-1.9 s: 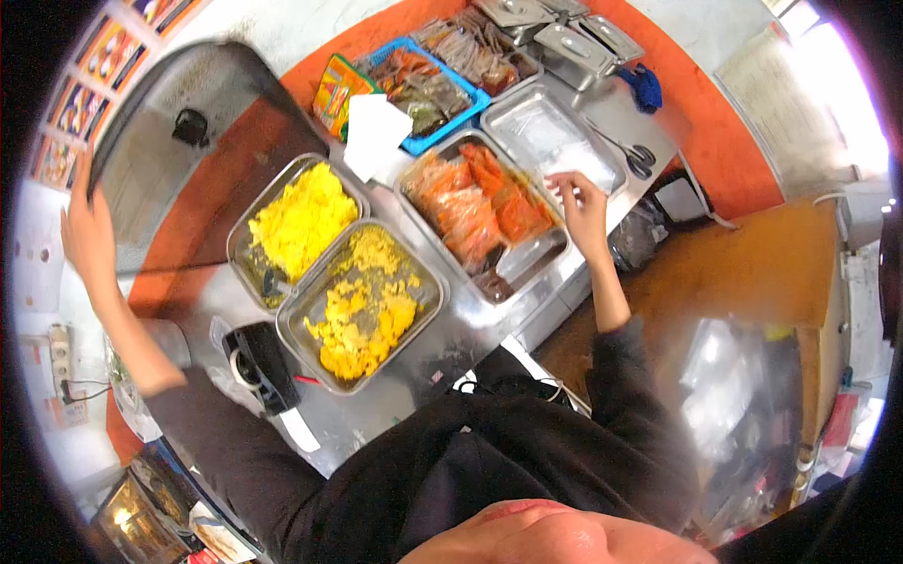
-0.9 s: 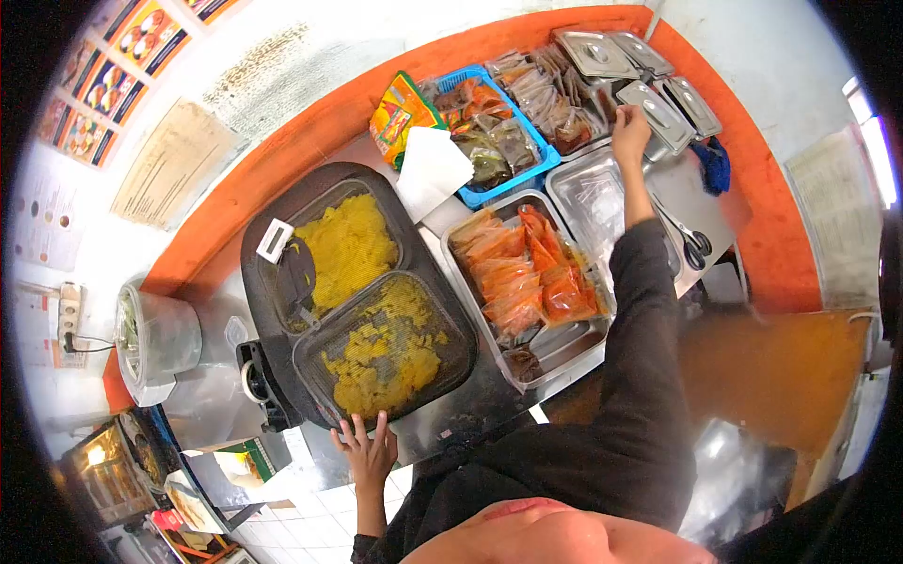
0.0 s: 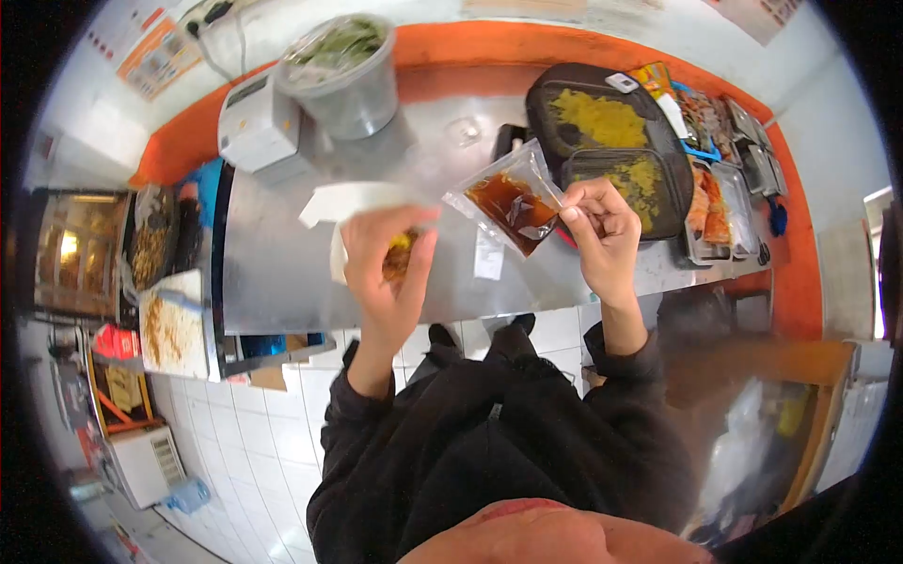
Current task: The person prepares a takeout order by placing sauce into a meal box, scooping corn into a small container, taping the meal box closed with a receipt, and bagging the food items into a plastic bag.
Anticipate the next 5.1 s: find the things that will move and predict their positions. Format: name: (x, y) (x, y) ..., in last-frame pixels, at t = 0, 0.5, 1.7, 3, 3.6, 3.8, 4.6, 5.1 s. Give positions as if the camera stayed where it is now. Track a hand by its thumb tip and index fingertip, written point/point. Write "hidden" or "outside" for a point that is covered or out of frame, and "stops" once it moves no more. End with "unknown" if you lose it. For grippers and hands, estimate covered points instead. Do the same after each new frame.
brown sauce packet: (511, 202) (421, 248) (357, 229) (364, 228) stops
red pen: (564, 237) (564, 237) (564, 237) (510, 278) (513, 275) (512, 277) (513, 283) (506, 300)
left hand: (431, 235)/(425, 216) (359, 254)/(344, 238) (313, 351)/(310, 341) (477, 259)/(481, 238) (477, 266)/(480, 237) stops
right hand: (563, 210)/(564, 200) (433, 259)/(431, 248) (359, 232)/(351, 220) (493, 254)/(498, 253) (492, 257)/(498, 256) (490, 262)/(497, 262) (491, 265)/(497, 265) (492, 275)/(499, 277)

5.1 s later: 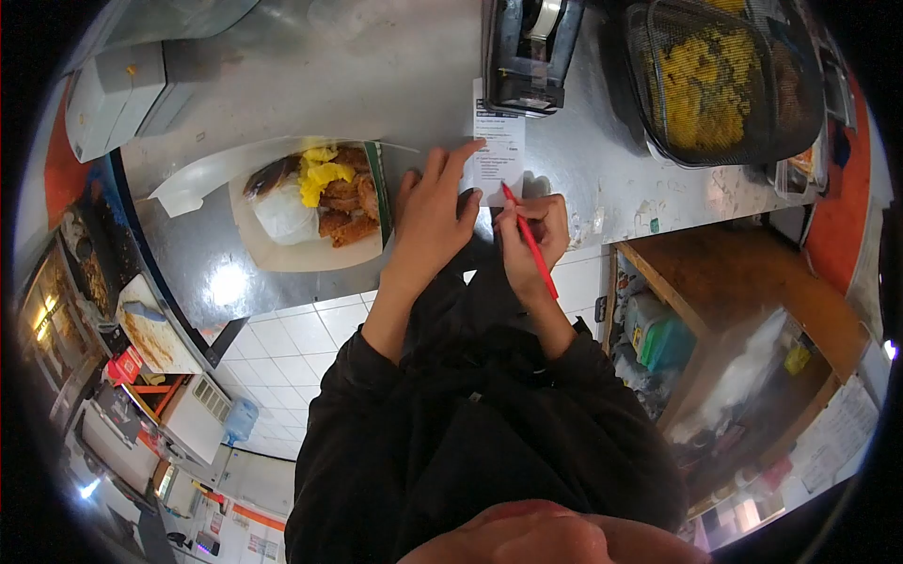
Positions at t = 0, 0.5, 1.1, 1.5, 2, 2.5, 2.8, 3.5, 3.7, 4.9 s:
red pen: (529, 240) (532, 237) (515, 144) stops
small clear plastic container: hidden hidden hidden hidden outside outside (698, 20) outside outside outside
left hand: (473, 197)/(479, 148) (471, 199)/(479, 149) (492, 253)/(505, 217) outside outside (723, 49)/outside (709, 57)/outside (691, 32)/outside (691, 19)/outside outside
right hand: (505, 206)/(518, 213) (507, 208)/(520, 212) (694, 182)/(697, 180) (705, 170)/(696, 161) unknown

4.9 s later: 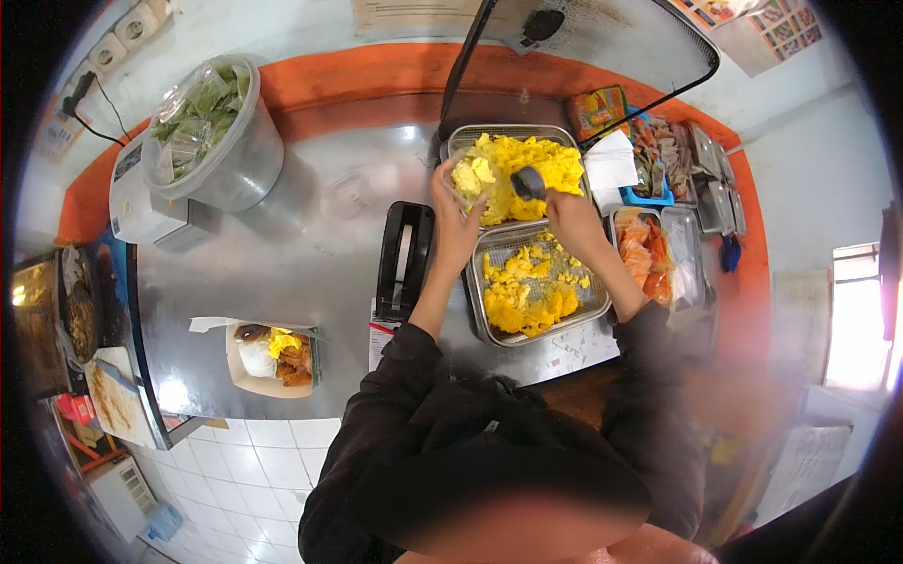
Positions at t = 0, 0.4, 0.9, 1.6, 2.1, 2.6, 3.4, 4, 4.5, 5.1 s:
black mesh food cover: (571, 56) (571, 56) (571, 56) (571, 56) (572, 62) (534, 216) (520, 241) stops
small clear plastic container: (471, 176) (451, 177) (451, 179) (471, 183) (431, 301) (337, 398) (334, 400) (350, 415) (363, 424) (354, 422)
small clear plastic lid: (353, 195) (353, 195) (353, 195) hidden hidden hidden (318, 222) (363, 402) (374, 412) (359, 414)
small black serving scoop: (528, 182) (486, 209) (492, 183) (501, 166) (484, 209) stops
left hand: (482, 197)/(453, 162) (473, 198)/(434, 165) (471, 198)/(431, 165) (486, 207)/(451, 168) (454, 311)/(406, 281) (364, 411)/(315, 368) (352, 410)/(328, 379) (364, 426)/(344, 389) (371, 434)/(357, 398) (338, 404)/(353, 387)
right hand: (551, 202)/(548, 189) (505, 226)/(500, 219) (522, 198)/(509, 196) (529, 199)/(525, 176) (642, 9)/outside (563, 342)/(572, 314) (317, 219)/(321, 207) (383, 403)/(382, 395) (401, 406)/(398, 404) (396, 406)/(382, 387)

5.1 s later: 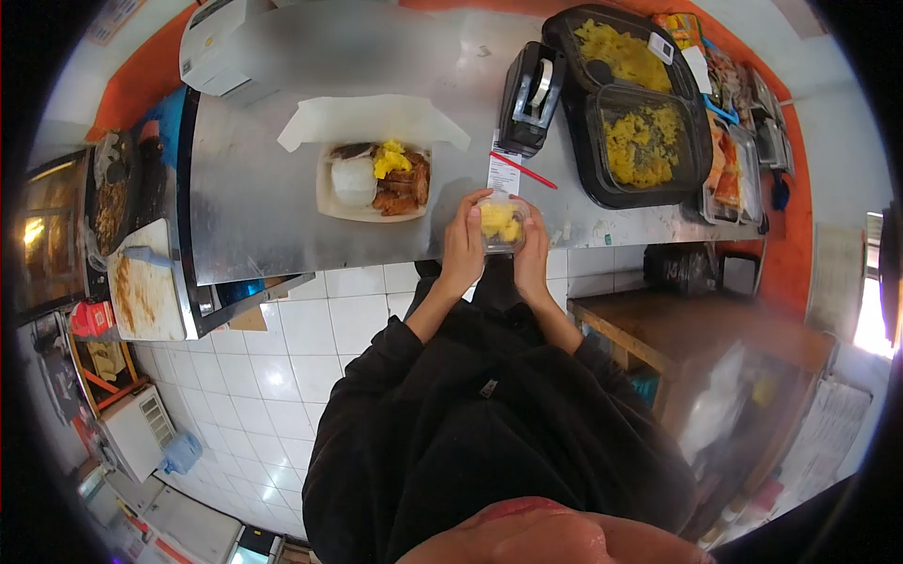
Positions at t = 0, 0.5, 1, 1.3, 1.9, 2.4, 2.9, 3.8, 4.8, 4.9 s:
paper meal box: (374, 180) (374, 180) (374, 180) (374, 180) (374, 180) (374, 180) (374, 180) (374, 180) (396, 182) (403, 181)
small clear plastic container: (499, 221) (522, 210) (528, 203) (520, 180) (522, 165) (524, 178) (526, 182) (291, 188) stops
small clear plastic lid: (499, 219) (522, 208) (528, 199) (520, 177) (523, 163) (524, 176) (526, 179) (291, 186) stops
left hand: (474, 207)/(487, 196) (507, 184)/(511, 187) (525, 178)/(525, 185) (505, 145)/(514, 171) (499, 130)/(514, 166) (511, 147)/(509, 179) (508, 168)/(507, 170) (316, 114)/(334, 103) (329, 173)/(338, 172) (339, 180)/(341, 173)
right hand: (538, 215)/(517, 201) (558, 192)/(532, 190) (565, 176)/(542, 185) (553, 122)/(548, 125) (531, 183)/(528, 185) (547, 142)/(532, 142) (529, 153)/(521, 142) (500, 106)/(490, 103) (443, 142)/(447, 157) (445, 156)/(451, 164)

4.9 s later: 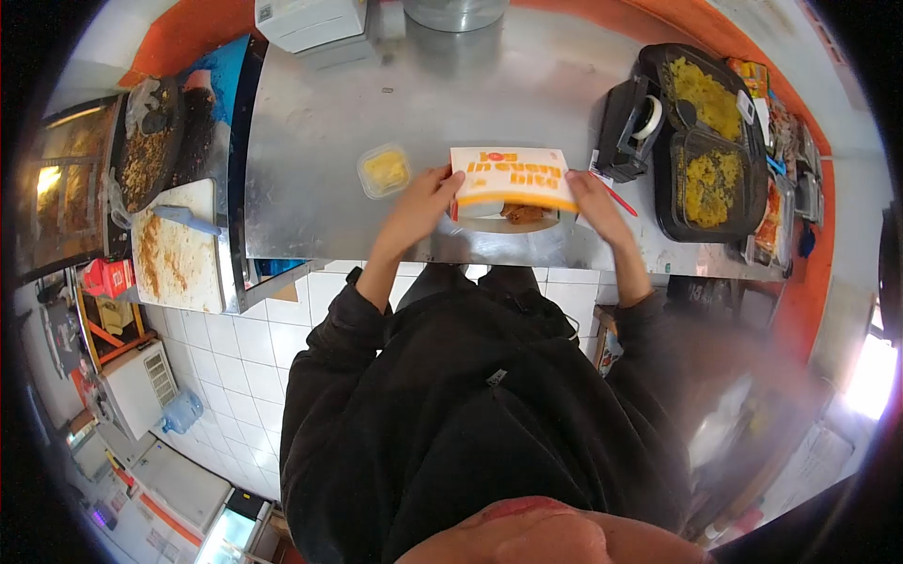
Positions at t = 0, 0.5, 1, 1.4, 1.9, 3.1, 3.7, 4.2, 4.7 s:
red pen: (615, 196) (615, 196) (615, 196) (615, 196) (615, 196) (615, 196) (630, 188) (659, 198) (678, 88)
left hand: (459, 177)/(451, 167) (487, 220)/(514, 171) (507, 225)/(533, 180) (514, 215)/(539, 174) (510, 212)/(540, 174) (594, 237)/(592, 207) (600, 204)/(589, 175) (602, 212)/(592, 184) (606, 211)/(586, 203)
right hand: (563, 174)/(559, 179) (538, 217)/(528, 173) (584, 186)/(581, 167) (654, 175)/(643, 175) (555, 213)/(548, 208) (643, 151)/(635, 154) (637, 204)/(647, 193) (662, 216)/(671, 204) (677, 98)/(712, 97)

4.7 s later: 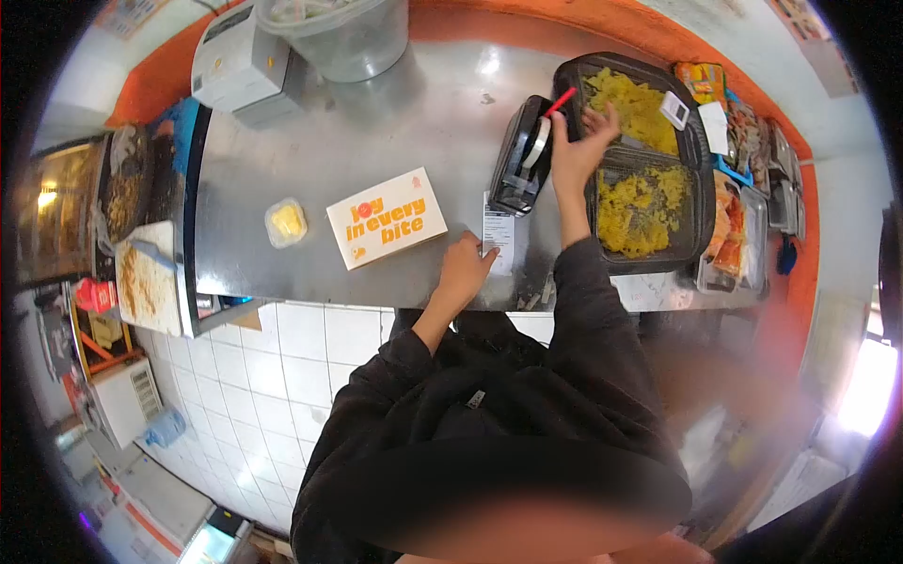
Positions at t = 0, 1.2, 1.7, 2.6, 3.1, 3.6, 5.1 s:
paper meal box: (387, 219) (382, 219) (377, 227) (539, 358) (666, 466) (670, 455) (672, 491)
white paper receipt: (498, 235) (392, 215) (657, 437) stops
small clear plastic container: (286, 221) (286, 221) (301, 207) (534, 355) (667, 465) (671, 452) (677, 489)
small clear plastic lid: (286, 220) (286, 220) (301, 204) (534, 355) (667, 465) (672, 452) (678, 488)
translucent plastic carrier bag: hidden hidden hidden (682, 475) (682, 475) (684, 469) (630, 523)
left hand: (494, 250)/(475, 243) (375, 239)/(350, 202) (301, 236)/(288, 174) (525, 362)/(516, 298) (666, 457)/(679, 428) (674, 452)/(696, 425) (627, 541)/(632, 528)
right hand: (562, 114)/(607, 103) (440, 173)/(424, 119) (408, 214)/(424, 188) (554, 393)/(587, 367) (667, 485)/(668, 479) (685, 480)/(690, 479) (628, 515)/(637, 510)

